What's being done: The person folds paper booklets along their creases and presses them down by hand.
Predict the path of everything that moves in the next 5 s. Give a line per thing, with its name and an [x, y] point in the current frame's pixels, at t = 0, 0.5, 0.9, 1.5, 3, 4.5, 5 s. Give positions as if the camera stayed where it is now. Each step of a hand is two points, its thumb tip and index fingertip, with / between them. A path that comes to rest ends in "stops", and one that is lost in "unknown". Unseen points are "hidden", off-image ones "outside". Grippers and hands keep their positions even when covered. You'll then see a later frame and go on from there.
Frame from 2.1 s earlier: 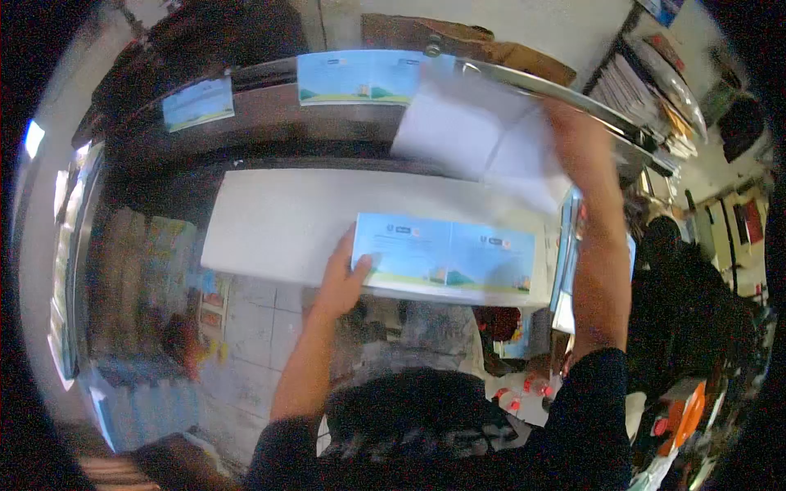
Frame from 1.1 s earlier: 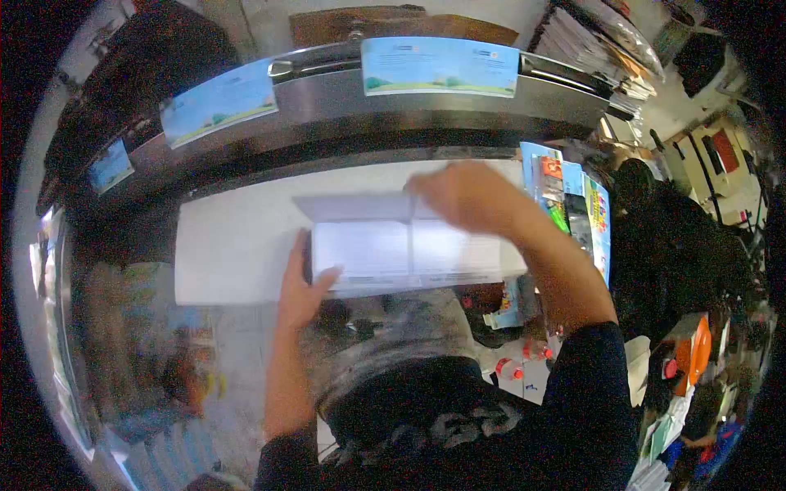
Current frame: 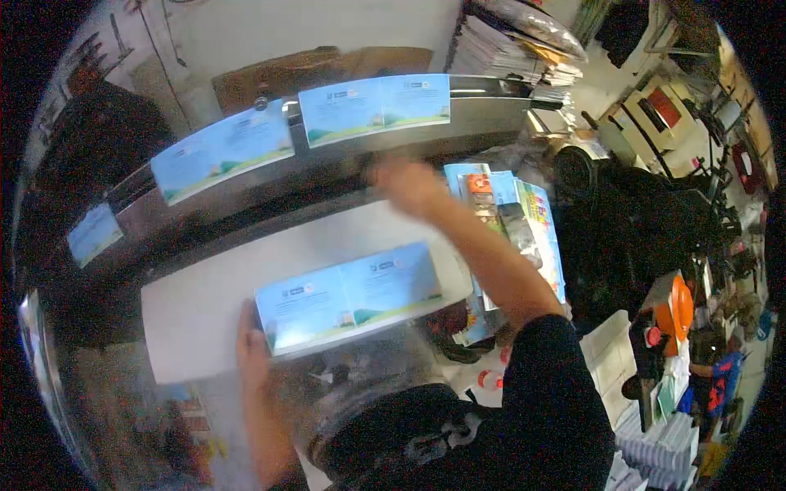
blue printed booklet: [348, 297] [329, 304] [344, 55] [365, 112] [365, 112] hidden hidden
blue printed booklet: hidden hidden [337, 299] [321, 301] [95, 237] stops
blue printed booklet: hidden hidden hidden hidden [329, 270] [212, 160] [212, 160]
blue printed booklet: hidden hidden hidden hidden hidden [317, 274] [341, 48]
left hand: [259, 327]/[249, 301] [229, 323]/[232, 301] [276, 330]/[246, 301] [269, 335]/[247, 301] [293, 335]/[252, 300] [291, 332]/[252, 300] [280, 334]/[255, 301]
right hand: [388, 191]/[379, 180] [375, 284]/[352, 276] [408, 78]/[378, 65] [358, 306]/[336, 291] [339, 224]/[334, 216] [334, 221]/[328, 210] [409, 66]/[385, 50]

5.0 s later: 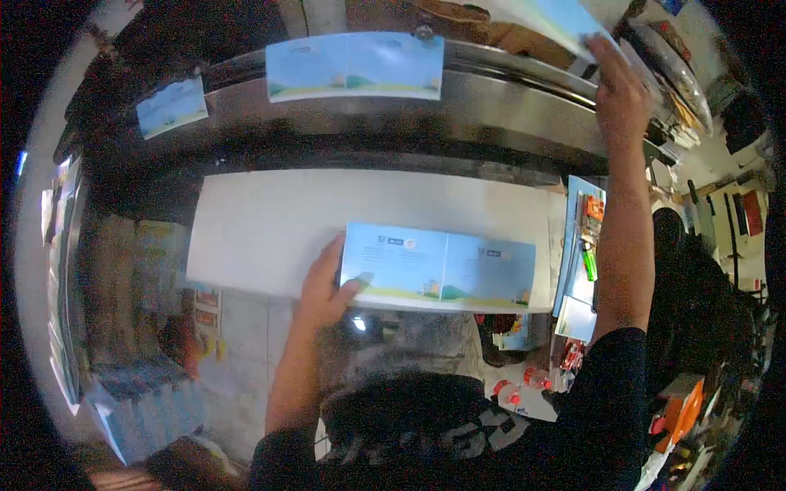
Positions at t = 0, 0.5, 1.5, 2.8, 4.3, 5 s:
blue printed booklet: [559, 22] [502, 80] [502, 80] [502, 80] hidden hidden
blue printed booklet: [438, 266] [432, 267] [535, 88] [535, 88] [535, 88] hidden
blue printed booklet: hidden hidden [430, 266] [173, 105] stops
blue printed booklet: hidden hidden hidden hidden [433, 270] [495, 95]
right hand: [600, 73]/[585, 45] [451, 316]/[452, 273] [469, 275]/[470, 233] [481, 247]/[481, 215] [448, 315]/[447, 282] [571, 101]/[559, 76]

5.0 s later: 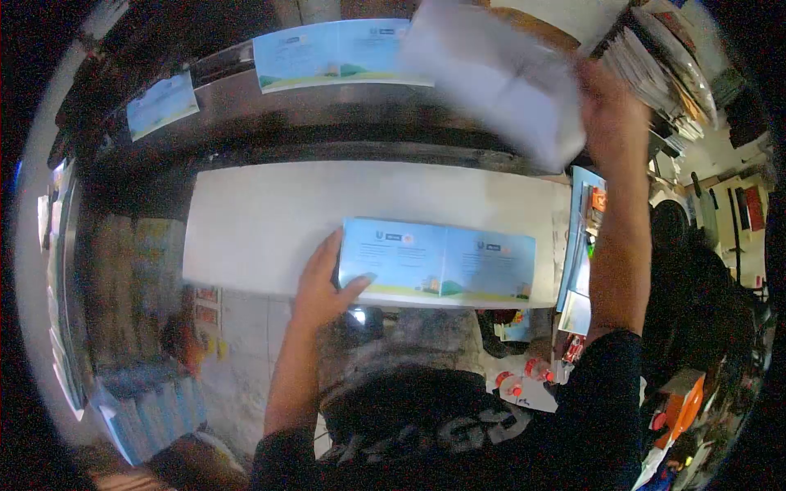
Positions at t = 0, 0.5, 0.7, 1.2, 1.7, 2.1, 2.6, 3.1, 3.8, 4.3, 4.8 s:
blue printed booklet: [497, 83] [543, 79] [543, 79] [543, 79] [543, 79] [543, 79] [543, 79] [543, 79] hidden hidden hidden
blue printed booklet: [437, 260] [437, 260] [435, 266] [459, 186] [346, 53] stops
blue printed booklet: hidden hidden hidden [437, 269] [437, 269] [430, 264] [503, 72] [349, 53] stops
blue printed booklet: hidden hidden hidden hidden hidden hidden [437, 261] [437, 261] [454, 228] [163, 104] [163, 104]
right hand: [579, 92]/[566, 65] [475, 257]/[479, 221] [454, 308]/[453, 277] [518, 136]/[507, 120] [519, 166]/[515, 149] [465, 269]/[453, 253] [576, 93]/[568, 66] [507, 185]/[510, 161] [490, 168]/[480, 148] [537, 135]/[530, 118] [475, 241]/[461, 223]

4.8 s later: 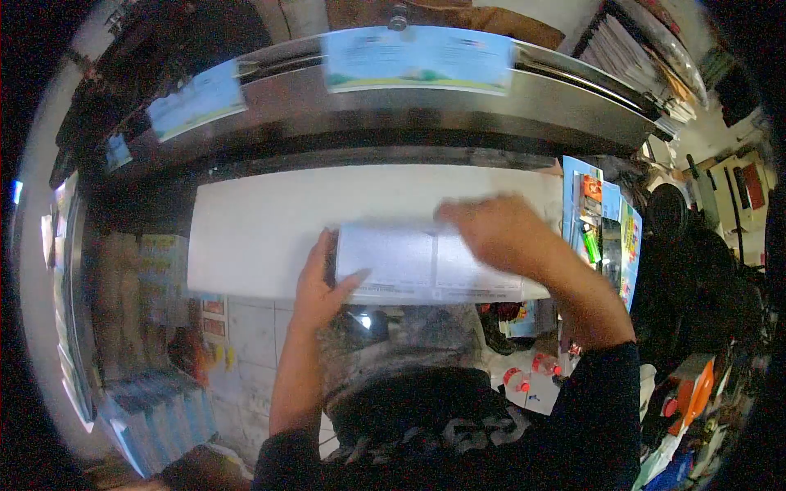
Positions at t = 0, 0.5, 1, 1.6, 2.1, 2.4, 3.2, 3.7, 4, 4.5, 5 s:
blue printed booklet: [430, 252] [543, 10] [335, 64] [335, 64] [335, 64] [335, 64] [335, 64] [335, 64] hidden hidden hidden
blue printed booklet: hidden [430, 255] [422, 257] [440, 221] [517, 69] stops
blue printed booklet: hidden hidden hidden hidden [430, 257] [431, 259] [512, 47] [160, 121] stops
blue printed booklet: hidden hidden hidden hidden hidden hidden [429, 257] [421, 258] [433, 223] [506, 57] [326, 64]
right hand: [463, 233]/[449, 217] [572, 48]/[554, 17] [456, 288]/[451, 247] [475, 157]/[463, 146] [514, 138]/[505, 116] [451, 299]/[443, 270] [555, 76]/[534, 58] [452, 281]/[453, 261] [461, 180]/[457, 167] [544, 83]/[527, 64] [448, 286]/[443, 267]

